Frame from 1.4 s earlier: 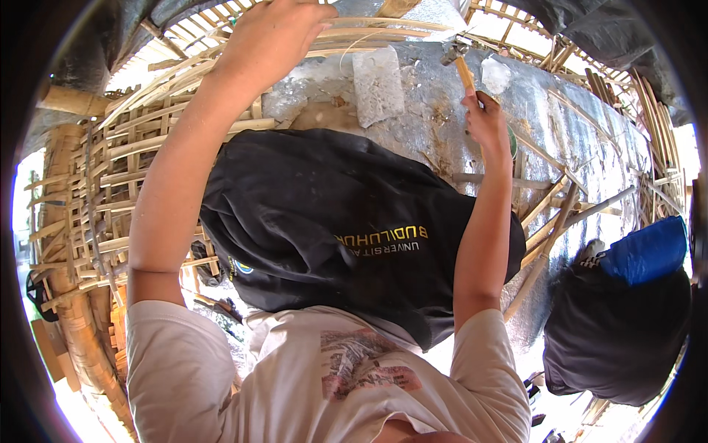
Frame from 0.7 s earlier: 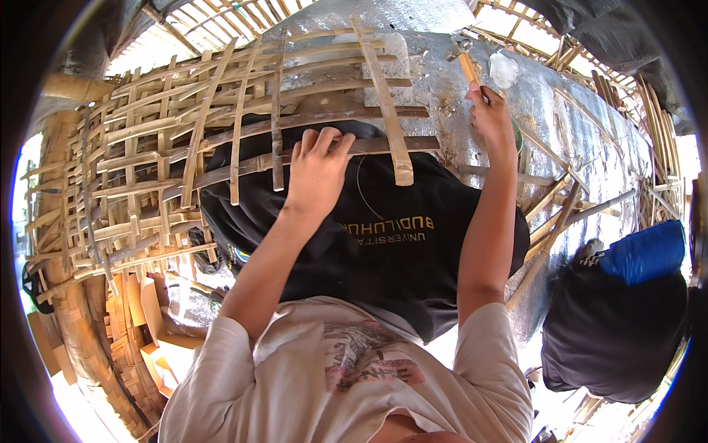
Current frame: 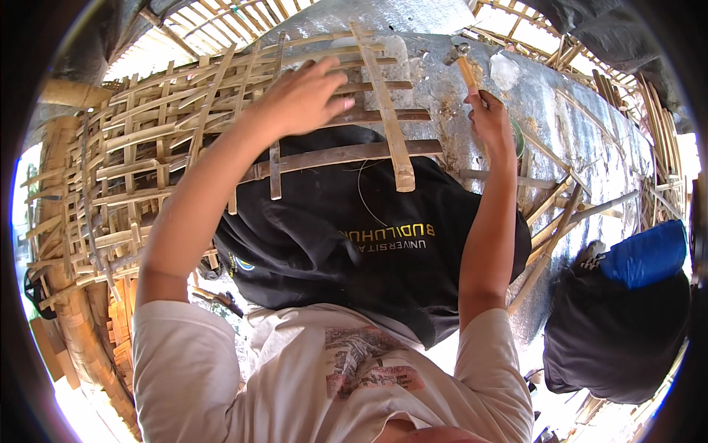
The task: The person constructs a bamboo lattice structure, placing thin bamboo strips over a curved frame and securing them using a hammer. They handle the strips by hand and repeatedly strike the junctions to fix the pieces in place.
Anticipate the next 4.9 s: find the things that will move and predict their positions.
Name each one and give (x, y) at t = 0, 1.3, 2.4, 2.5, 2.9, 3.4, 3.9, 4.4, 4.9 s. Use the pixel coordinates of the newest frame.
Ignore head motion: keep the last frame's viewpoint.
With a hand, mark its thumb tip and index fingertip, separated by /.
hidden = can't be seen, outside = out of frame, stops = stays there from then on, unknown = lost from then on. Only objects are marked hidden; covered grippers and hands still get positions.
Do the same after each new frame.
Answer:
claw hammer with wooden handle: (472, 87) (470, 94) (416, 106) (411, 104) (410, 103) (413, 106) (411, 108) (445, 81) (408, 97)
bamboo lattice panel: (304, 109) (292, 94) (259, 97) (254, 98) (253, 96) (255, 97) stops
left hand: (346, 101)/(336, 74) (342, 74)/(307, 82) (314, 57)/(293, 74) (309, 57)/(290, 69) (361, 68)/(347, 38) unknown
right hand: (470, 87)/(468, 103) (468, 96)/(468, 109) (411, 107)/(418, 115) (408, 106)/(415, 114) (408, 109)/(417, 113) (408, 106)/(417, 113) (408, 106)/(414, 111) (435, 82)/(430, 98) (404, 99)/(412, 108)

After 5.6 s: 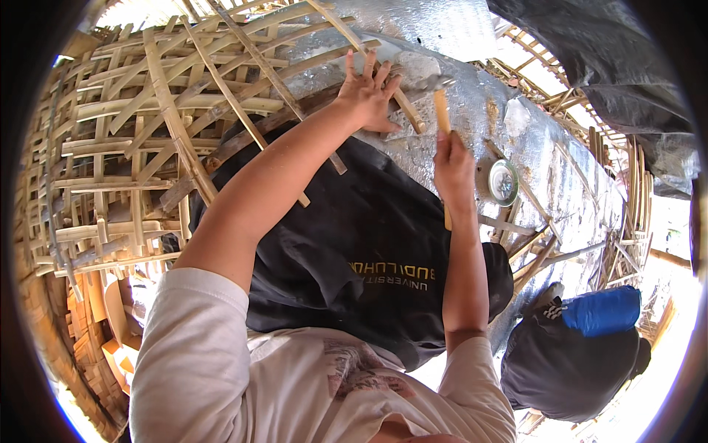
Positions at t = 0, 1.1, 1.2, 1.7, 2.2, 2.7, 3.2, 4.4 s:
claw hammer with wooden handle: (444, 135) (470, 127) (457, 138) (452, 141) (452, 136) (450, 136) (455, 139) (453, 145)
bamboo lattice panel: (269, 84) (271, 84) (275, 82) (265, 82) (262, 80) (253, 73) (250, 82) (264, 89)
left hand: (396, 127)/(395, 74) (397, 124)/(394, 73) (397, 124)/(396, 73) (396, 126)/(394, 75) (392, 121)/(398, 72) (388, 101)/(398, 74) (154, 121)/(147, 126) (200, 220)/(199, 210)
right hand: (441, 134)/(442, 144) (461, 128)/(452, 141) (449, 135)/(446, 145) (434, 136)/(446, 151) (429, 127)/(445, 147) (442, 120)/(443, 136) (445, 120)/(444, 137) (444, 126)/(443, 144)

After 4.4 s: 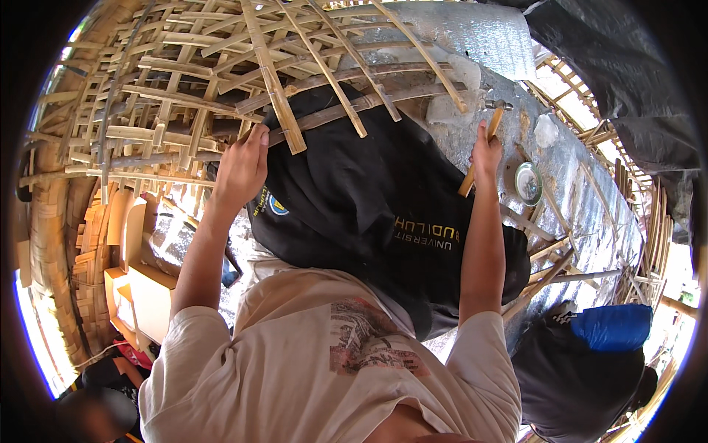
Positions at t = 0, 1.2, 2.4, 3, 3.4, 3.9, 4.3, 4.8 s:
bamboo lattice panel: (337, 61) (338, 56) (337, 61) (334, 64) (335, 63) (338, 56) (357, 22) outside
left hand: (265, 136)/(265, 130) (265, 131)/(261, 114) (226, 85)/(269, 57) (237, 92)/(280, 67) (250, 87)/(284, 65) (258, 73)/(274, 61) (305, 14)/(317, 1) unknown

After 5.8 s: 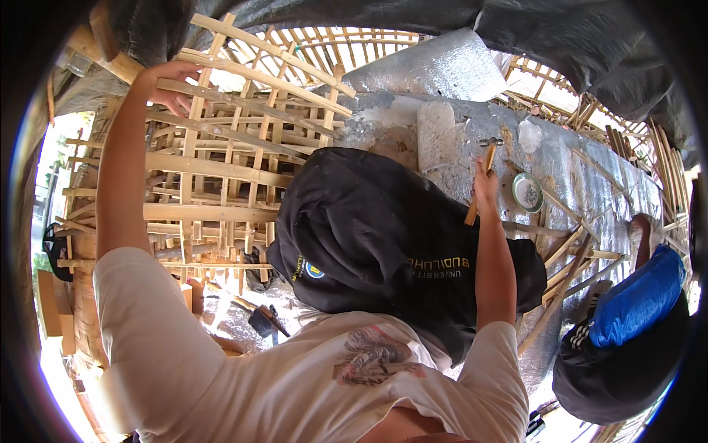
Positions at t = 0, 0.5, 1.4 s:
bamboo lattice panel: (234, 131) (243, 168) (243, 168)
left hand: (207, 66)/(216, 85) (173, 140)/(174, 133) (275, 316)/(255, 330)

